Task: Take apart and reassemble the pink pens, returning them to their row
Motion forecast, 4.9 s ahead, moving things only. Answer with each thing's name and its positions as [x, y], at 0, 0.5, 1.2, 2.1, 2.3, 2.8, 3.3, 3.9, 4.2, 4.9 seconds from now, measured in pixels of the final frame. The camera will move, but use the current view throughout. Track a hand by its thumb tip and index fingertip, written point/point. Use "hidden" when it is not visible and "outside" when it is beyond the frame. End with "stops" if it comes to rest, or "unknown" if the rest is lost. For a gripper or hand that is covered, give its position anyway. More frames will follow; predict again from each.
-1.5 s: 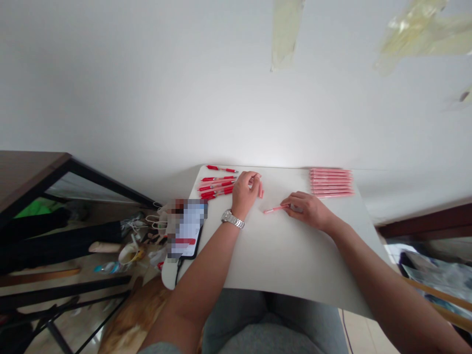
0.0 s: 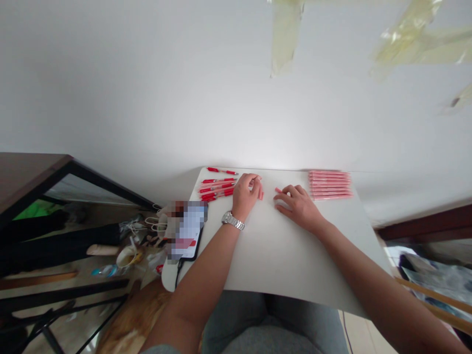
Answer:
pink pen barrel: [282, 194] [283, 193] [284, 194] [286, 195] [285, 195] [284, 195] [284, 194] [289, 187] stops
left hand: [259, 178]/[261, 180] [259, 178]/[261, 181] [255, 177]/[257, 181] [254, 177]/[257, 180] [255, 177]/[257, 180] [255, 178]/[258, 180] [258, 179]/[261, 182] [273, 193]/[274, 190] [277, 200]/[276, 193] [277, 201]/[277, 196]
right hand: [278, 206]/[275, 199] [279, 202]/[277, 200] [287, 196]/[284, 196] [293, 192]/[292, 194] [291, 193]/[289, 192] [289, 196]/[288, 194] [290, 197]/[289, 196] [295, 191]/[295, 191] stops

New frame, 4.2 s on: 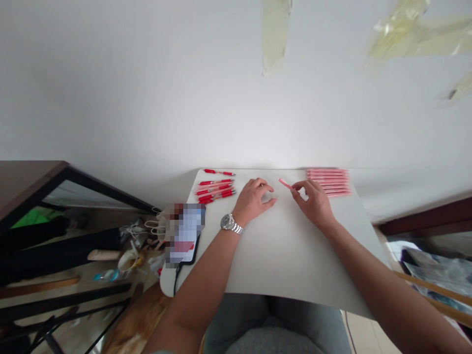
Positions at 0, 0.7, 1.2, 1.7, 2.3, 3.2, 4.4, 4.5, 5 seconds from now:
left hand: [275, 200]/[274, 193] [275, 201]/[275, 195] [275, 202]/[276, 198] [268, 188]/[267, 186] [265, 182]/[263, 183] [272, 187]/[272, 186] [261, 184]/[263, 183] [260, 185]/[263, 184] [259, 193]/[263, 191]

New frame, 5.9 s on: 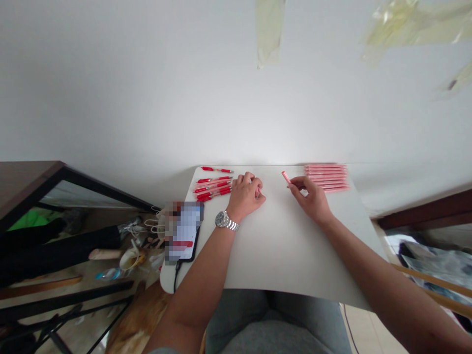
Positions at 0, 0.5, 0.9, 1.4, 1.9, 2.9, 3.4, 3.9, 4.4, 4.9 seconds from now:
pink pen barrel: [288, 180] [287, 179] [288, 180] [285, 181] [284, 183] [281, 185] stops
tiny pale pen mechanism piece: hidden [265, 191] [265, 188] [265, 184] [266, 180] [263, 179] [268, 181] [267, 182] hidden hidden
left hand: [259, 195]/[261, 189] [262, 192]/[262, 189] [264, 190]/[263, 189] [262, 183]/[263, 183] [265, 182]/[265, 183] [262, 179]/[262, 174] [266, 182]/[262, 179] [268, 184]/[265, 181] [269, 185]/[268, 183] [269, 185]/[270, 183]
right hand: [290, 186]/[291, 184] [290, 186]/[291, 184] [290, 186]/[291, 184] [289, 188]/[288, 185] [287, 189]/[287, 184] [285, 191]/[284, 188] [284, 193]/[283, 190] stops

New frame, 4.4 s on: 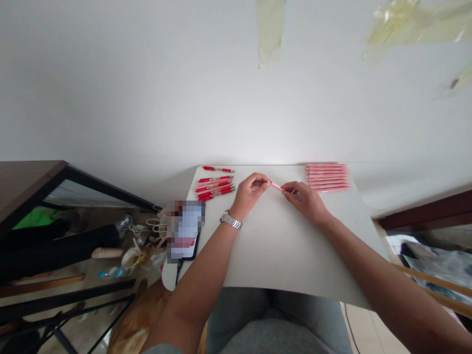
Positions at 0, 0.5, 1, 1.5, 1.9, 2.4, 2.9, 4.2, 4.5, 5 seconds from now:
pink pen barrel: [279, 187] [280, 187] [281, 186] [295, 178] [291, 181] [296, 178] stops
left hand: [270, 184]/[268, 182] [270, 184]/[271, 183] [269, 182]/[269, 181] [260, 177]/[260, 176] [254, 175]/[256, 175] [254, 176]/[255, 176] [256, 179]/[257, 179] [256, 182]/[255, 184] [258, 183]/[255, 186] [253, 182]/[251, 183]
right hand: [285, 193]/[283, 190] [285, 193]/[281, 190] [285, 191]/[283, 189] [293, 184]/[295, 182] [289, 186]/[293, 185] [292, 185]/[295, 181] stops

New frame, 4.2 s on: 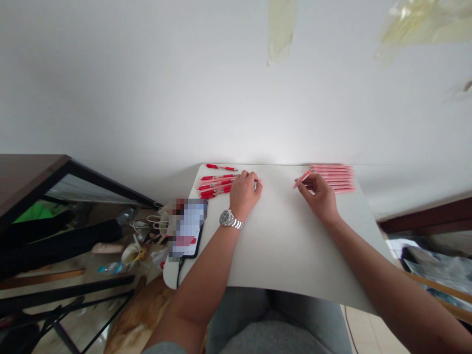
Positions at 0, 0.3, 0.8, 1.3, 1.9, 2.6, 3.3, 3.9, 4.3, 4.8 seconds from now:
pink pen barrel: [302, 179] [301, 179] [301, 179] [301, 179] [301, 179] [293, 182] [287, 187] [285, 190] stops
short pink pen grip section: [261, 188] [261, 188] [261, 188] [261, 188] [261, 188] [265, 190] [282, 188] stops
white pen refill: [255, 195] [255, 195] [255, 195] [255, 182] [255, 182] [263, 177] [261, 174] [265, 176] [272, 180] [276, 181]
left hand: [259, 181]/[258, 183] [262, 182]/[258, 185] [257, 181]/[254, 182] [255, 184]/[252, 187] [254, 184]/[250, 188] [264, 177]/[260, 179] [263, 174]/[260, 171] [268, 177]/[263, 176] [277, 184]/[273, 183] [273, 180]/[273, 179]
right hand: [297, 184]/[301, 180] [297, 185]/[300, 180] [297, 185]/[300, 181] [297, 184]/[300, 181] [297, 185]/[300, 181] [293, 189]/[293, 185] [289, 194]/[285, 188] stops

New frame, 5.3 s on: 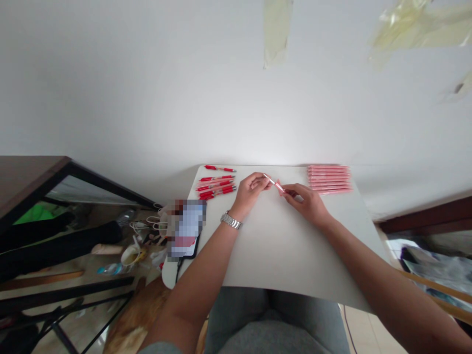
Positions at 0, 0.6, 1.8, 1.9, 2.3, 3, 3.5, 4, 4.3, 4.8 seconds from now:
left hand: [269, 180]/[269, 179] [265, 177]/[267, 175] [258, 184]/[262, 184] [257, 184]/[262, 184] [257, 183]/[261, 182] [260, 180]/[261, 180] [258, 173]/[255, 172] [260, 173]/[255, 172] [261, 174]/[256, 172] [264, 176]/[259, 173]

